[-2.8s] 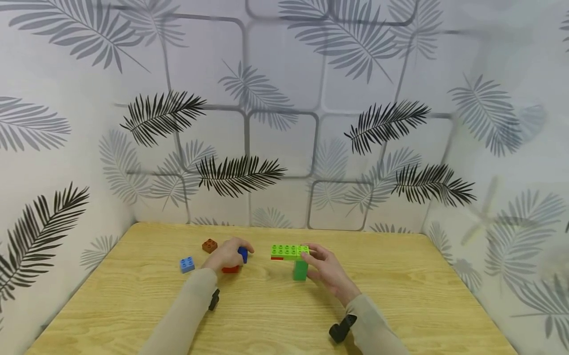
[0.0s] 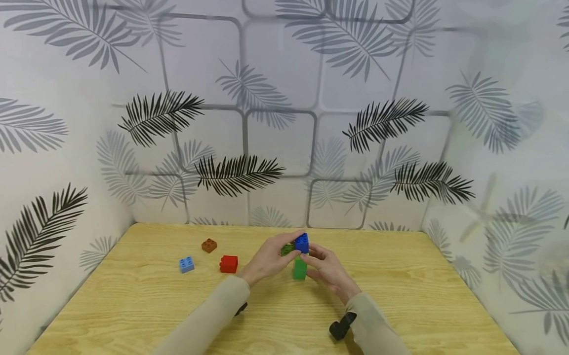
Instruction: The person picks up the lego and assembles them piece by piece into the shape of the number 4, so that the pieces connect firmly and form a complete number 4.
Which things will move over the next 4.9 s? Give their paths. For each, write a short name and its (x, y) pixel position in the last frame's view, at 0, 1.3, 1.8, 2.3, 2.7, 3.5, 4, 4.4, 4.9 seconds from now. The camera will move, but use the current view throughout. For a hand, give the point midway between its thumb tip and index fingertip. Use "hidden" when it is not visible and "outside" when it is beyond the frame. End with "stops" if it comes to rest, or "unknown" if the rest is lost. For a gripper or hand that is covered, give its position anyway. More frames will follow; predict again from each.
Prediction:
red lego brick: (229, 264) (229, 264) (229, 264) (229, 264) (229, 264) (229, 264) (230, 264) (240, 254) (251, 242)
left hand: (303, 236) (303, 239) (300, 236) (284, 245) (278, 246) (246, 249) (241, 257) (250, 247) (261, 236)
right hand: (301, 243) (301, 233) stops

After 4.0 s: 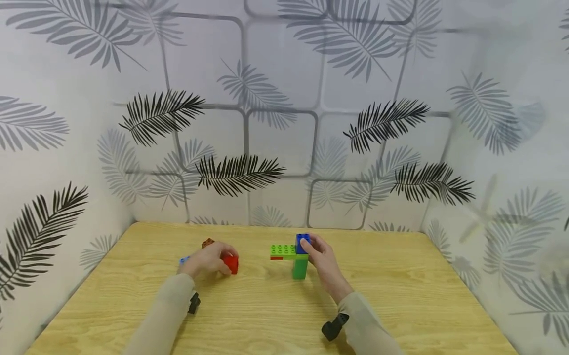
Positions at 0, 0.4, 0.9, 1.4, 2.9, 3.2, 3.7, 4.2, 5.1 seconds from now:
red lego brick: (230, 263) (241, 254) (252, 242) (264, 238) (278, 244) stops
left hand: (241, 257) (250, 246) (261, 236) (270, 229) (283, 238) stops

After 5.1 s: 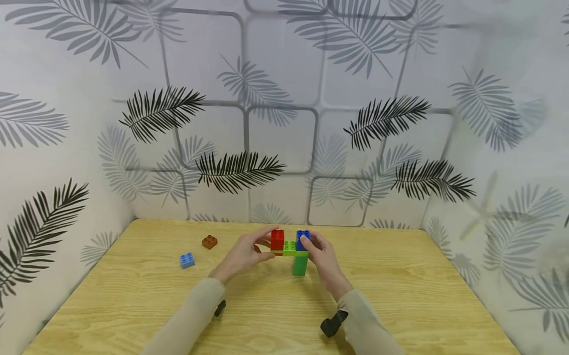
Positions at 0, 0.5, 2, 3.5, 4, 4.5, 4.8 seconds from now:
brown lego brick: (210, 242) (210, 242) (213, 242) (241, 257) (250, 238) (260, 227) (269, 225)
left hand: (280, 235) (267, 240) (224, 237) (249, 253) (262, 232) (269, 222) (275, 220)

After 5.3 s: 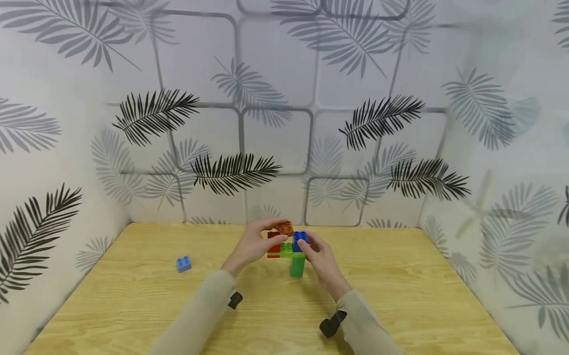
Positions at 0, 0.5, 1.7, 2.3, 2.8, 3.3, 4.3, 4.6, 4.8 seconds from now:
brown lego brick: (284, 229) (298, 231) stops
left hand: (290, 224) (299, 227) (303, 228) (304, 228) (282, 225) (259, 233) (214, 241) (204, 241) (200, 247)

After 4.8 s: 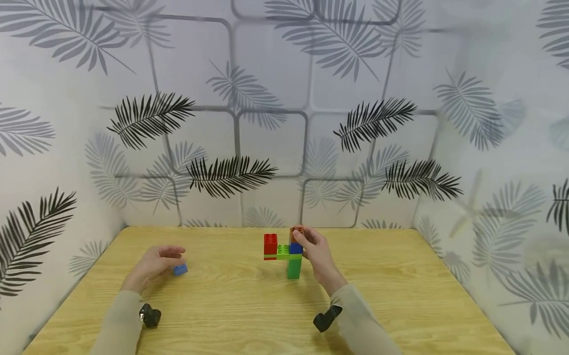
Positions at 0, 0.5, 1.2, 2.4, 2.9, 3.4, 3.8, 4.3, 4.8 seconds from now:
light blue lego brick: (180, 269) (182, 266) (192, 269) (238, 245) (255, 236) (261, 235) (268, 234) stops
left hand: (196, 250) (193, 261) (203, 264) (247, 238) (262, 231) (269, 229) (275, 227) (278, 233) (276, 234)

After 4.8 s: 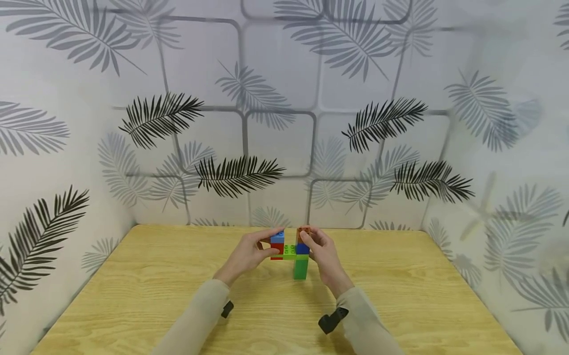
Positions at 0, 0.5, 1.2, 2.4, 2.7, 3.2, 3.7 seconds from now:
green lego assembly with lime plate: (298, 260) (298, 261) (294, 265) (290, 273) stops
dark blue lego brick: (302, 248) (302, 249) (297, 243) (291, 253) stops
brown lego brick: (303, 235) (304, 234) (296, 232) (291, 244) stops
light blue lego brick: (277, 237) (278, 236) (272, 231) (268, 245) stops
left hand: (283, 234) (283, 234) (275, 230) (268, 246) stops
right hand: (302, 225) (303, 227) (300, 236) (294, 250) stops

